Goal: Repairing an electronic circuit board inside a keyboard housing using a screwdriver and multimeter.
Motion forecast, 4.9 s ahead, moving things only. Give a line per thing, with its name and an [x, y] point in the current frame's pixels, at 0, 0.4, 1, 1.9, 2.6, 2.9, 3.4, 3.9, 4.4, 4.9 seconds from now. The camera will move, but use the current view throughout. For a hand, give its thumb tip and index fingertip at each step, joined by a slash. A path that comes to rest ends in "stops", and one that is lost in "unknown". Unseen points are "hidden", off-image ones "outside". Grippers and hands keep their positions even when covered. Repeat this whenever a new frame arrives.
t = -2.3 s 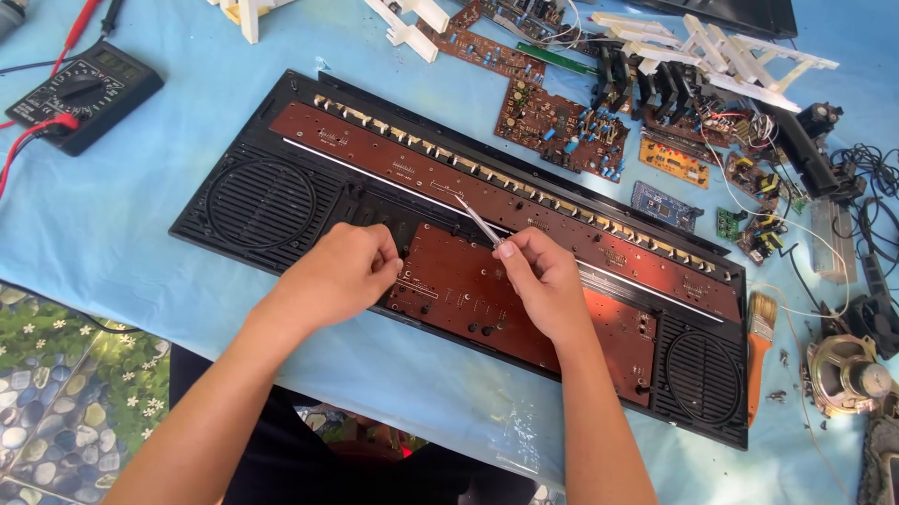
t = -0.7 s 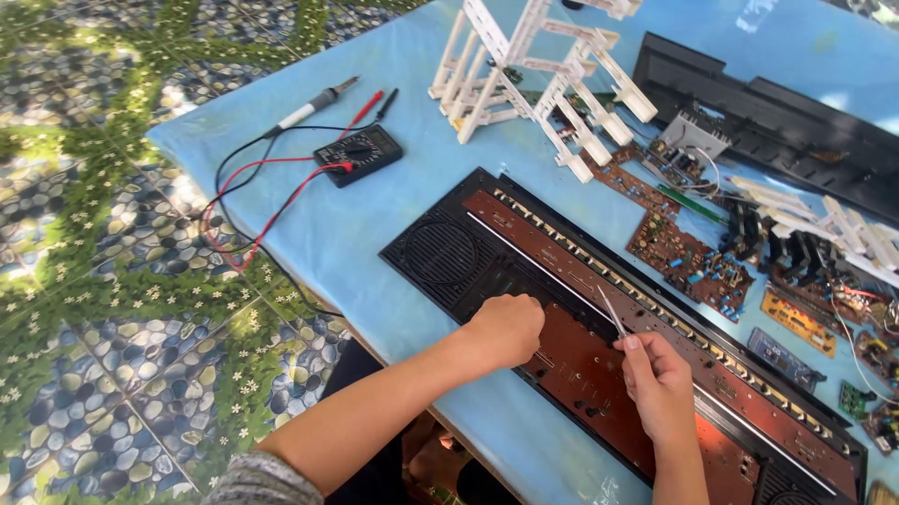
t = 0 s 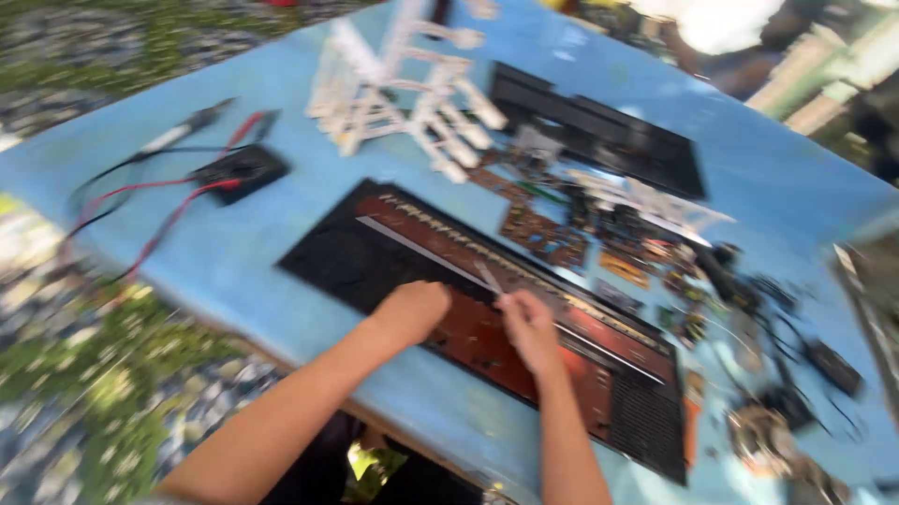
clear-handled tester screwdriver: [501, 295] [500, 299] [501, 297] [499, 300] [498, 299] [496, 298] [495, 301] [479, 308] [510, 265] [463, 270]
left hand: [425, 308]/[429, 314] [413, 309]/[408, 312] [417, 314]/[408, 322] [420, 307]/[413, 317] [416, 306]/[412, 314] [414, 291]/[412, 302] [429, 325]/[421, 306] [425, 341]/[421, 306] [421, 335]/[453, 248] [436, 244]/[442, 219]
right hand: [507, 298]/[499, 306] [502, 299]/[497, 310] [503, 297]/[497, 309] [501, 301]/[495, 311] [502, 299]/[495, 309] [501, 299]/[493, 309] [497, 300]/[492, 311] [481, 313]/[485, 303] [513, 254]/[503, 260] [493, 247]/[464, 267]

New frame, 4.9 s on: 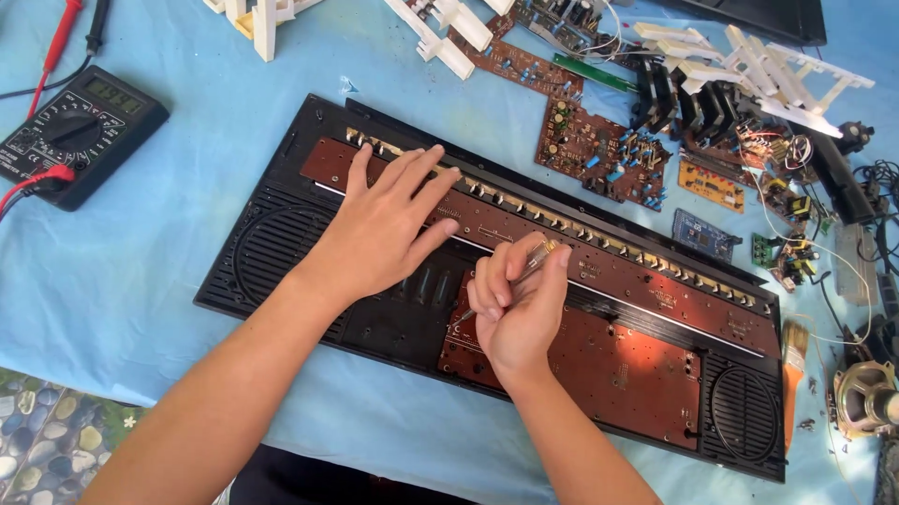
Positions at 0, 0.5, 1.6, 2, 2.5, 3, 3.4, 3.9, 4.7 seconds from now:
clear-handled tester screwdriver: [508, 285] [505, 283] [505, 284] [493, 290] [538, 333] [525, 339] [530, 334] [526, 335] [523, 329]
left hand: [452, 222]/[457, 174] [459, 228]/[460, 182] [456, 229]/[455, 190] stops
right hand: [557, 243]/[508, 277] [554, 253]/[508, 268] [561, 235]/[527, 225] [524, 268]/[481, 286] [479, 329]/[472, 330] [471, 334]/[468, 338] [476, 330]/[476, 335] [474, 329]/[472, 334] [470, 324]/[467, 329]

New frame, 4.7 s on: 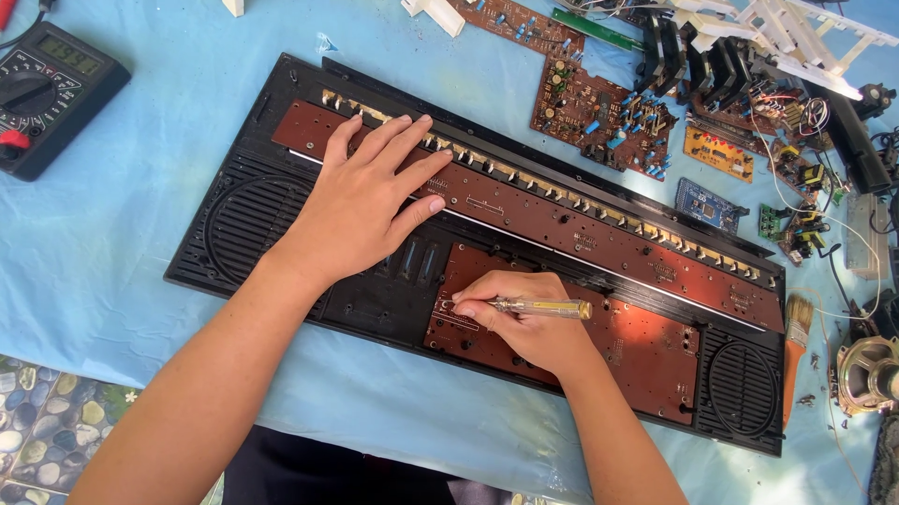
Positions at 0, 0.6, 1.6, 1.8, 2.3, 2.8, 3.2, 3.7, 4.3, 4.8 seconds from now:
clear-handled tester screwdriver: [514, 304] [503, 323] [515, 321] [514, 322] [510, 319] [510, 316] [517, 312] [518, 312] [516, 315] [514, 319]

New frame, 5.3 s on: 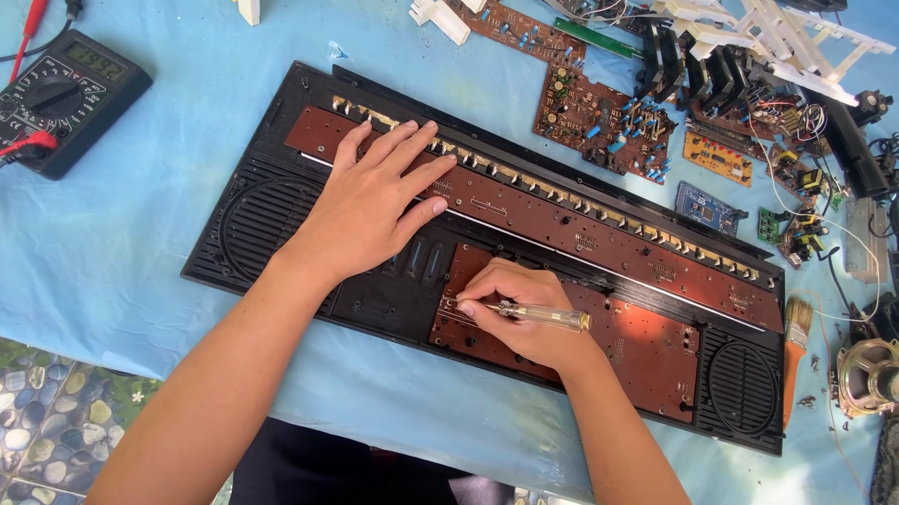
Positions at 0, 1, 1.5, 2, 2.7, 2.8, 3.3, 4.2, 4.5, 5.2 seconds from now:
clear-handled tester screwdriver: [515, 310] [515, 308] [516, 311] [515, 311] [516, 312] [515, 311] [528, 303] [572, 279] [550, 283] [541, 287]
left hand: [445, 203]/[451, 166] [445, 203]/[450, 166] [445, 203]/[450, 166] [445, 203]/[451, 166] [446, 202]/[451, 166] [446, 203]/[451, 166] [442, 202]/[448, 166] [466, 234]/[444, 258] [579, 257]/[558, 258] [427, 195]/[429, 174]
right hand: [463, 303]/[462, 308] [464, 299]/[464, 304] [462, 307]/[462, 313] [460, 306]/[462, 311] [462, 304]/[464, 311] [460, 304]/[460, 309] [471, 296]/[468, 301] [526, 255]/[521, 250] [510, 257]/[509, 254] [488, 277]/[485, 283]

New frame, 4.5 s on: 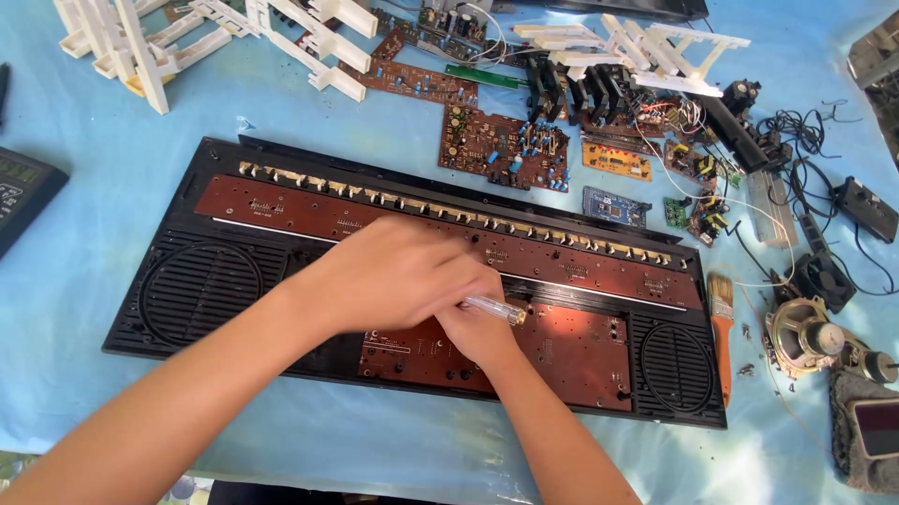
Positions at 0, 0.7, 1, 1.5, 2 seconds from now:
clear-handled tester screwdriver: [464, 297] [449, 303] [427, 316] [428, 314] [484, 289]
left hand: [469, 268]/[452, 273] [326, 236]/[328, 217] [331, 253]/[332, 237] [328, 251]/[333, 239] [370, 322]/[360, 228]
right hand: [422, 280]/[421, 278] [399, 302]/[399, 308] [373, 320]/[373, 329] [372, 320]/[375, 329] [443, 271]/[433, 295]

